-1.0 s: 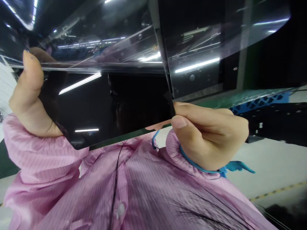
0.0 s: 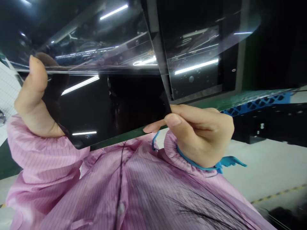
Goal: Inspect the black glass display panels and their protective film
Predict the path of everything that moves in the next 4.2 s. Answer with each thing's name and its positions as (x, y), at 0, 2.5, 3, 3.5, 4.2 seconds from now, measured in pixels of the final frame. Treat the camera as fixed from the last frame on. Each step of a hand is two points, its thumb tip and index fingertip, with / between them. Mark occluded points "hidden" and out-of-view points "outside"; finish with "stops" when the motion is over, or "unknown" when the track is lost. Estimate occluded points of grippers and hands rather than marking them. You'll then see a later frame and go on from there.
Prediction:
black glass display panel with protective film: (98, 70) (91, 84) hidden hidden (100, 83)
left hand: (13, 67)/(37, 60) (62, 119)/(68, 108) (68, 138)/(76, 131) (65, 139)/(75, 132) (67, 150)/(86, 98)

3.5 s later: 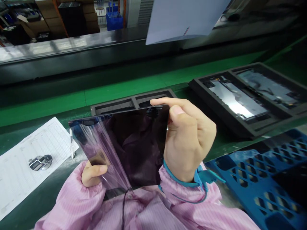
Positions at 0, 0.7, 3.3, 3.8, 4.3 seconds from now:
black glass display panel with protective film: (127, 147) (120, 141) (120, 143) (116, 135) hidden
left hand: (106, 165)/(108, 164) (111, 166)/(115, 146) (105, 131)/(110, 140) (103, 131)/(110, 135) unknown
right hand: (171, 108)/(152, 103) (148, 157)/(133, 128) unknown

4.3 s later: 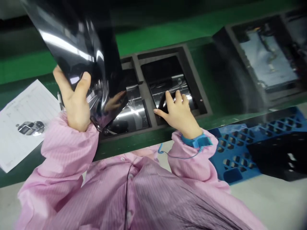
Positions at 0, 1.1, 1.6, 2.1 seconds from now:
black glass display panel with protective film: hidden (175, 80) (174, 72) (172, 56)
right hand: (155, 110)/(167, 92) (300, 104)/(289, 101) (262, 99)/(250, 92) unknown

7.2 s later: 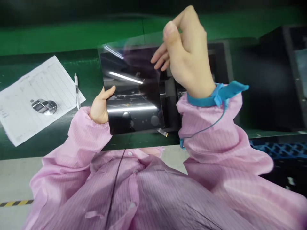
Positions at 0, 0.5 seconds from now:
right hand: (163, 29)/(161, 43) (179, 60)/(194, 68)

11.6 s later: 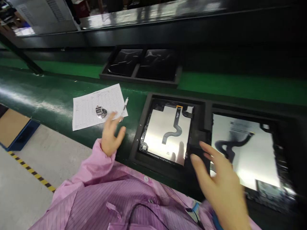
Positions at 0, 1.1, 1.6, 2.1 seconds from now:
black glass display panel with protective film: (167, 131) (174, 129) (180, 128) (182, 124)
left hand: (124, 128)/(122, 119) (152, 148)/(152, 132) (147, 102)/(157, 110) (158, 137)/(160, 120)
right hand: (187, 153)/(193, 141) (188, 123)/(193, 124) (218, 127)/(211, 134) (263, 92)/(252, 96)

